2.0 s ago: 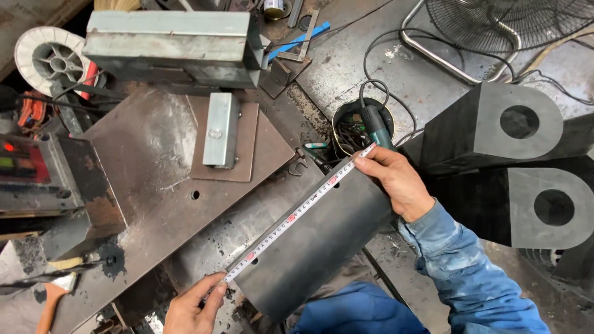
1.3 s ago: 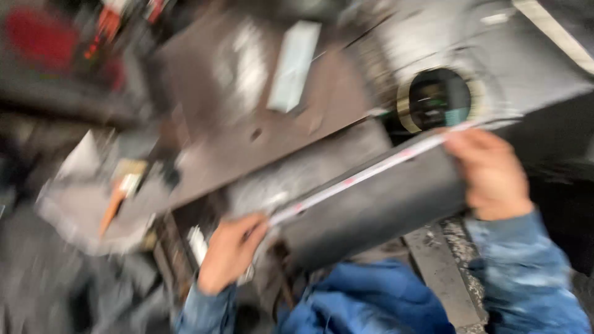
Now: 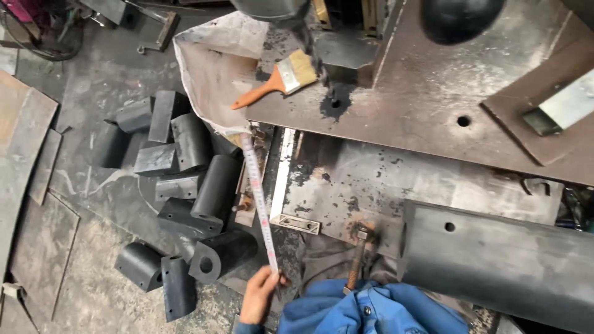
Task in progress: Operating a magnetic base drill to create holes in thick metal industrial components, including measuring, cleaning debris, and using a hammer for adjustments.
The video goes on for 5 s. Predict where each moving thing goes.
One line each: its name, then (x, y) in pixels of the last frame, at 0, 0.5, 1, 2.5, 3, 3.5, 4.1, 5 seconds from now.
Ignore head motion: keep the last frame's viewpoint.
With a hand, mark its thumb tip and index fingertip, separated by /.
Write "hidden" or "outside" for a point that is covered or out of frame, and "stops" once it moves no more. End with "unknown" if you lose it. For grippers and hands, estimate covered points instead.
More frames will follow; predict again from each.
white measuring tape strip: (261, 206) (252, 194) (244, 183) (272, 180) stops
right hand: (564, 204)/(553, 197) (540, 237)/(548, 237) (541, 255)/(572, 272) outside outside (477, 279)/(502, 212) (455, 246)/(513, 202) (482, 257)/(504, 200)

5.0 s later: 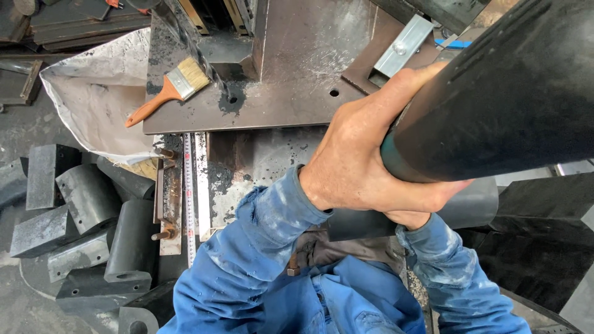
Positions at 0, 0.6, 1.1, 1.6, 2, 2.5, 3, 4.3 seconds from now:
black D-shaped rubber block: (436, 210) (436, 210) (436, 210) (436, 210) (436, 210) (436, 210) (436, 210) (421, 188)
green and black die grinder: (445, 130) outside outside outside outside outside outside (479, 150)
left hand: (455, 186)/(447, 77) outside outside outside outside outside outside (387, 196)/(373, 161)
right hand: (373, 182)/(374, 137) (456, 162)/(492, 120) (479, 163)/(515, 127) (477, 165)/(518, 124) (481, 165)/(527, 124) (516, 161)/(560, 115) outside (466, 158)/(472, 176)

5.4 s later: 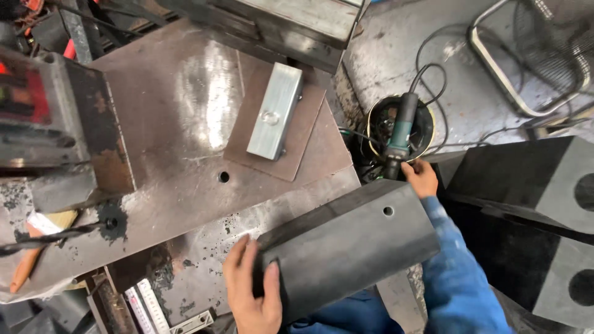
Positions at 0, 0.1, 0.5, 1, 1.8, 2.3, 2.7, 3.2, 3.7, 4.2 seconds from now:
black D-shaped rubber block: (343, 249) (342, 253) (336, 288) outside (214, 333) (306, 304) (313, 295) (200, 285) (193, 282) (172, 314)
left hand: (279, 267)/(261, 245) (264, 271)/(245, 249) (243, 288)/(250, 276) outside/(256, 322) outside outside/(196, 331) (227, 304)/(208, 287) (159, 317)/outside (167, 298)/(135, 286) outside
right hand: (404, 166)/(415, 161) (417, 173)/(419, 170) (468, 245)/(431, 221) outside/(466, 304) (329, 305)/(332, 275) (419, 294)/(409, 283) (405, 290)/(411, 273) (291, 244)/(294, 223) (254, 236)/(259, 202) (267, 211)/(230, 201)

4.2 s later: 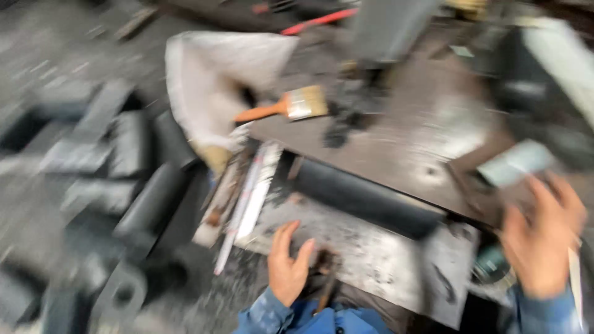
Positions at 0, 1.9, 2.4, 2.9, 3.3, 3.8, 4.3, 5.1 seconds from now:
welded steel tube spacer block: (543, 79) hidden hidden hidden (544, 291) (414, 278) (372, 252) (353, 240)
long rusty clamp bolt: (327, 288) hidden hidden hidden (345, 287) (335, 300) (332, 291) (337, 298)

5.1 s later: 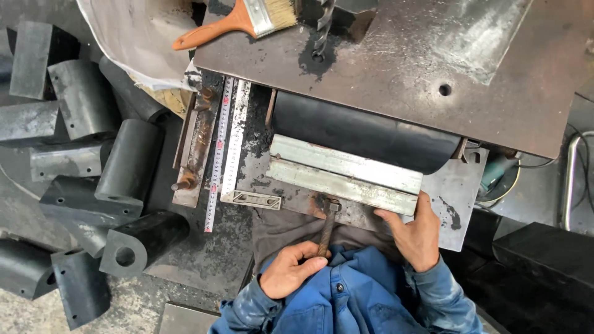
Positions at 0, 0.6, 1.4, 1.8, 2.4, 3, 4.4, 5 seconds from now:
left hand: (324, 262)/(328, 257) (326, 264)/(316, 262) (334, 268)/(328, 257) (325, 267)/(327, 263) (329, 271)/(323, 268) (320, 272)/(306, 267) (330, 244)/(341, 251) (335, 248)/(347, 255)
right hand: (379, 209)/(405, 189) (421, 217)/(429, 192) (545, 163)/(541, 148) (529, 150)/(505, 158) (529, 150)/(503, 158) (524, 158)/(505, 156) (522, 154)/(505, 158) (483, 157)/(500, 150)

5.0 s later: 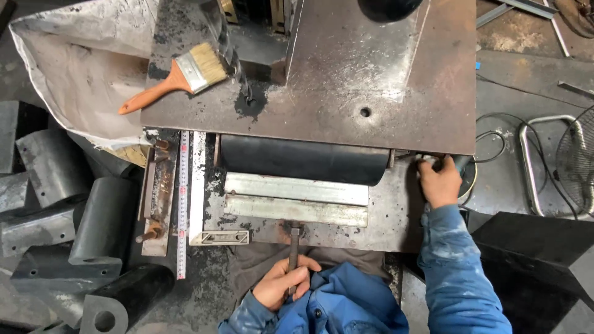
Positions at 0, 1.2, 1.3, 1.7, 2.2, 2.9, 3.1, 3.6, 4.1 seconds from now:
open-end steel wrench: (422, 160) outside hidden hidden hidden (326, 292) (332, 278) (360, 289) outside
long rusty clamp bolt: (293, 256) (262, 290) (264, 280) (273, 245) (283, 231) (287, 250) (295, 242) (291, 246) hidden
left hand: (303, 266)/(317, 271) (236, 252)/(283, 246) (226, 258)/(276, 253) (248, 261)/(277, 253) (265, 260)/(288, 259) (276, 282)/(291, 261) (293, 285)/(300, 260) (276, 262)/(306, 260) (247, 259)/(301, 261)
right hand: (422, 160)/(435, 151) (211, 301)/(220, 315) (164, 296)/(178, 308) (100, 303)/(135, 295) (124, 280)/(156, 275) (382, 315)/(382, 314) (370, 294)/(373, 292) (410, 284)/(413, 278) (230, 293)/(223, 291)

